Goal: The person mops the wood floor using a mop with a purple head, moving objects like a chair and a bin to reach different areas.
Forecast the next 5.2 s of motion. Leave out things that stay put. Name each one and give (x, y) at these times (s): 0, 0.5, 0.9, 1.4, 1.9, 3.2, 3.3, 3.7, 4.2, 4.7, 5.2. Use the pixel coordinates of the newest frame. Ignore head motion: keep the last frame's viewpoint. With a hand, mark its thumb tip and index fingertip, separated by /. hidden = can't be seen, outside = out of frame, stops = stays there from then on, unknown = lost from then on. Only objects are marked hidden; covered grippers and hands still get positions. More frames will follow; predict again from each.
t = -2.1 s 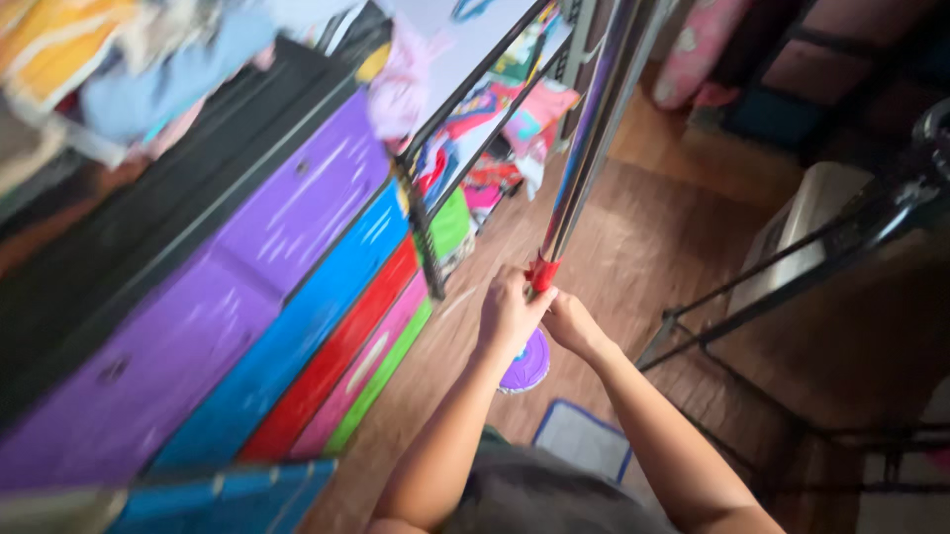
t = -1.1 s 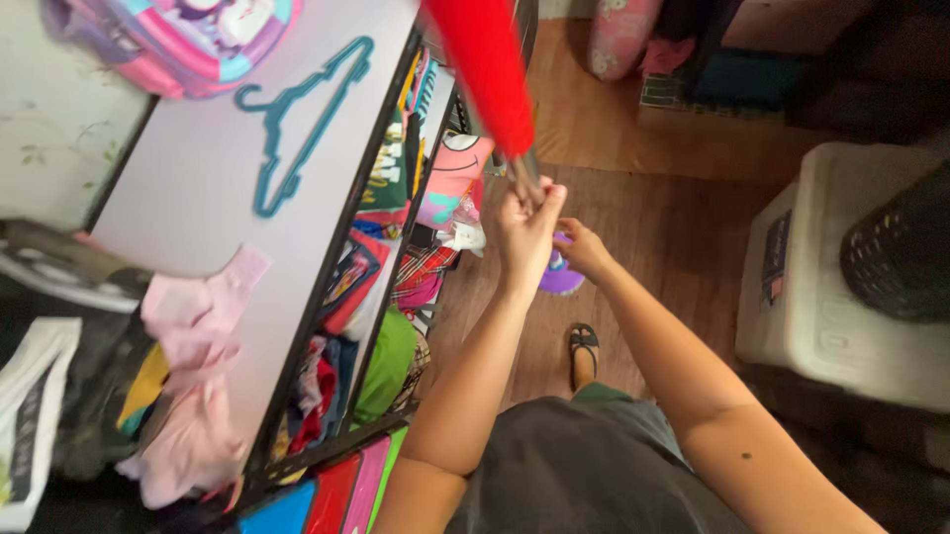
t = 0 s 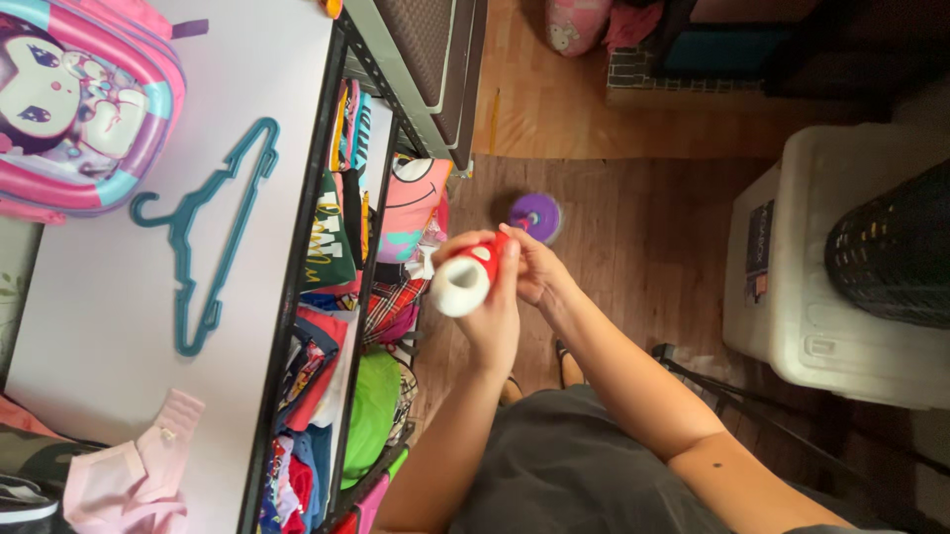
mop with purple head and red grip: (505, 245) (501, 263) (490, 254) (512, 140) (509, 90) (496, 22) (494, 41) (466, 138) (483, 111) (499, 49) (499, 138)
left hand: (511, 245)/(478, 241) (514, 328)/(489, 304) (494, 336)/(479, 309) (518, 206)/(509, 192) (522, 159)/(505, 136) (504, 80)/(500, 76) (503, 107)/(496, 96) (471, 212)/(463, 191) (497, 176)/(484, 166) (505, 109)/(497, 101) (501, 221)/(491, 199)
right hand: (507, 228)/(493, 235) (494, 264)/(495, 270) (487, 271)/(496, 265) (506, 187)/(515, 174) (500, 155)/(519, 139) (559, 112)/(553, 113) (558, 126)/(553, 126) (520, 199)/(516, 196) (541, 182)/(533, 181) (589, 155)/(583, 154) (528, 184)/(530, 182)

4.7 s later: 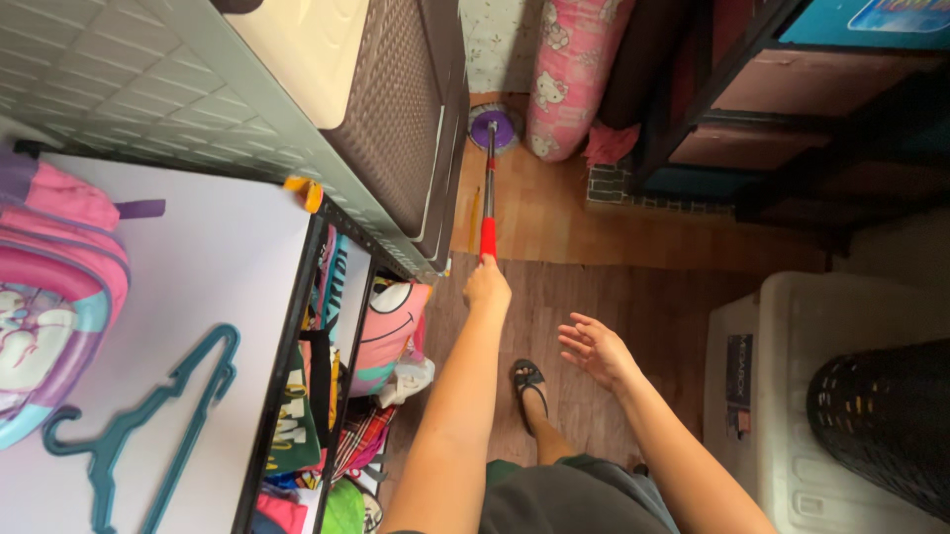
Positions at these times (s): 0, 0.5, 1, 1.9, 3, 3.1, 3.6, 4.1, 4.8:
mop with purple head and red grip: (488, 208) (490, 328) (510, 300) (514, 319) (474, 313) (475, 316) (472, 322) (425, 438) (444, 452)
left hand: (493, 269)/(484, 257) (491, 426)/(479, 393) (511, 371)/(502, 349) (506, 396)/(503, 383) (474, 415)/(463, 392) (477, 426)/(464, 397) (475, 431)/(452, 392) outside outside
right hand: (581, 326)/(573, 316) (516, 351)/(517, 339) (532, 365)/(531, 348) (506, 361)/(501, 356) (465, 364)/(463, 359) (466, 369)/(466, 365) (463, 355)/(468, 346) (419, 452)/(426, 445) (440, 470)/(446, 459)

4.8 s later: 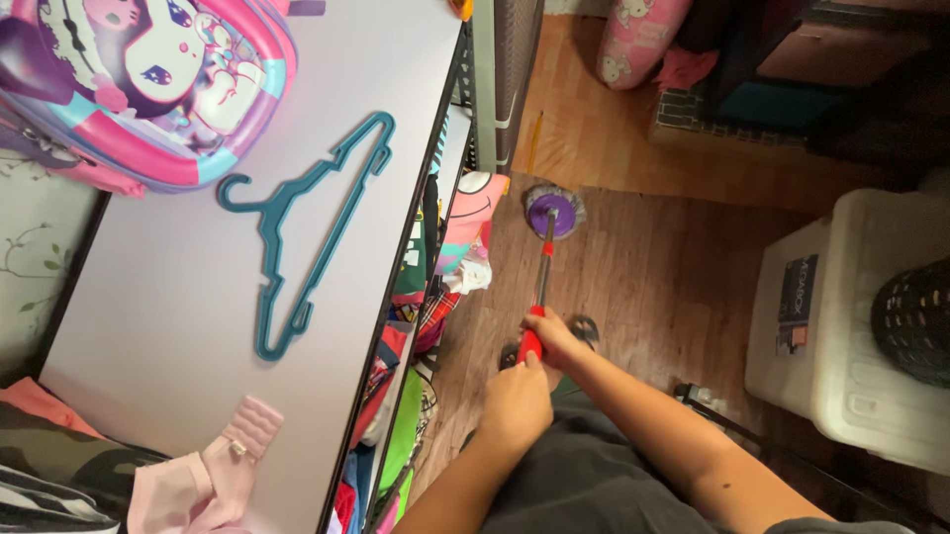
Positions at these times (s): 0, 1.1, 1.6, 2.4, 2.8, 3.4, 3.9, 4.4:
mop with purple head and red grip: (542, 289) (635, 327) (668, 346) (713, 313) (736, 319) (764, 309) (781, 269) (779, 166)
left hand: (532, 388)/(527, 362) (641, 446)/(631, 411) (674, 459)/(664, 428) (700, 406)/(694, 386) (723, 407)/(716, 387) (739, 379)/(731, 369) (751, 338)/(751, 320) (726, 184)/(725, 182)
right hand: (524, 321)/(528, 315) (604, 357)/(610, 347) (632, 372)/(635, 363) (666, 329)/(671, 325) (691, 336)/(695, 333) (714, 325)/(715, 326) (724, 300)/(722, 298) (719, 195)/(713, 198)

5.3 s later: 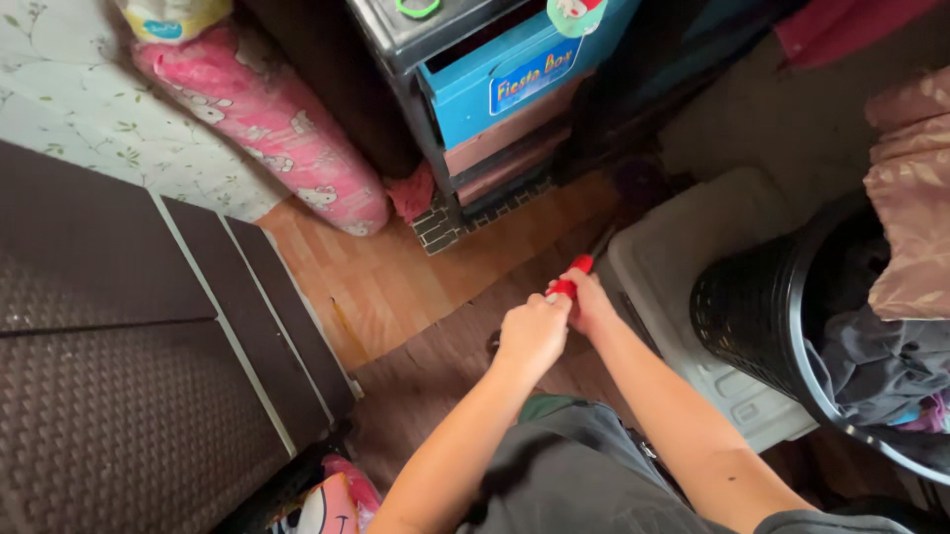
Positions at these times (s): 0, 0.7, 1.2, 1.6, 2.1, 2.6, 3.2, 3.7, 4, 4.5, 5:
mop with purple head and red grip: (589, 257) (512, 357) (471, 498) (539, 513) outside outside outside outside outside outside outside
left hand: (561, 320)/(559, 308) (473, 457)/(475, 434) outside outside outside outside outside outside outside outside outside
right hand: (564, 274)/(569, 272) (485, 373)/(498, 361) (447, 504)/(453, 487) (522, 508)/(527, 491) outside outside outside outside outside outside outside

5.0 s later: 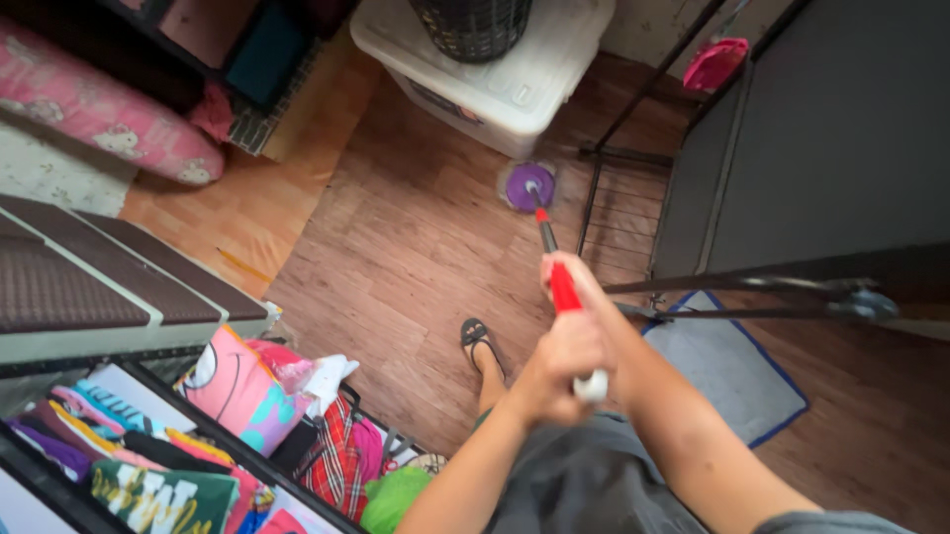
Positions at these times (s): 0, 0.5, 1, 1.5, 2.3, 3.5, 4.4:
mop with purple head and red grip: (552, 252) (542, 228) (521, 247) (466, 244) (403, 217) (454, 370) (452, 426)
left hand: (603, 395)/(605, 375) (559, 335)/(549, 328) (556, 351)/(545, 346) (510, 336)/(499, 331) (465, 270)/(454, 269) (551, 423)/(542, 426) (550, 473)/(545, 483)
right hand: (551, 250)/(553, 256) (537, 236)/(537, 243) (525, 264)/(528, 273) (480, 263)/(487, 269) (434, 227)/(435, 244) (497, 353)/(497, 374) (491, 404)/(483, 400)

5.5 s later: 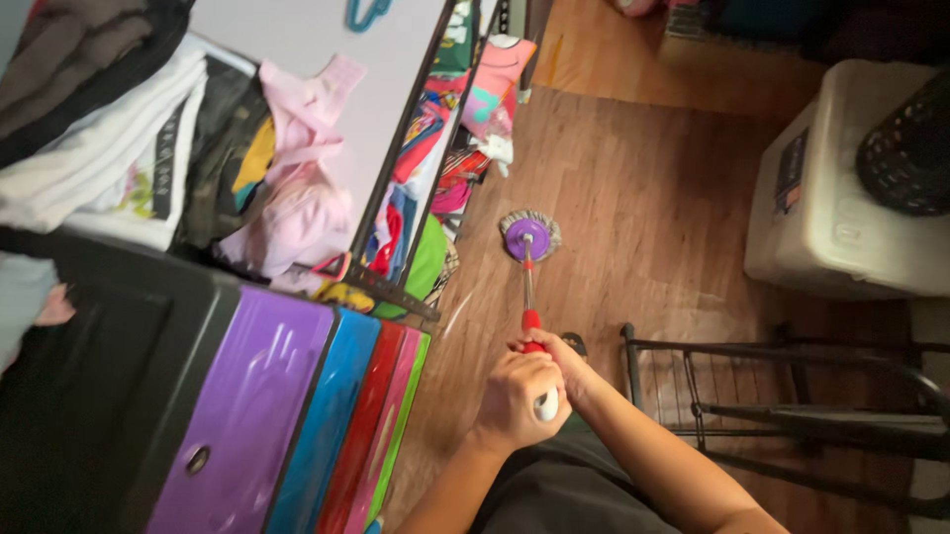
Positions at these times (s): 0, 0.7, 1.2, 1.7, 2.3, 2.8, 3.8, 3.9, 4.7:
mop with purple head and red grip: (530, 304) (530, 158) (553, 143) (547, 140) (508, 275) (456, 389) (515, 175) (518, 165) (512, 342)
left hand: (562, 393)/(552, 388) (562, 213)/(559, 207) (613, 175)/(605, 169) (599, 191)/(592, 183) (562, 344)/(550, 342) (514, 468)/(495, 470) (556, 237)/(551, 226) (561, 225)/(556, 214) (530, 447)/(523, 437)
right hand: (521, 331)/(524, 347) (561, 216)/(545, 224) (558, 203)/(552, 210) (544, 181)/(543, 195) (514, 303)/(520, 310) (466, 390)/(476, 390) (528, 213)/(524, 220) (532, 203)/(528, 211) (512, 360)/(511, 350)

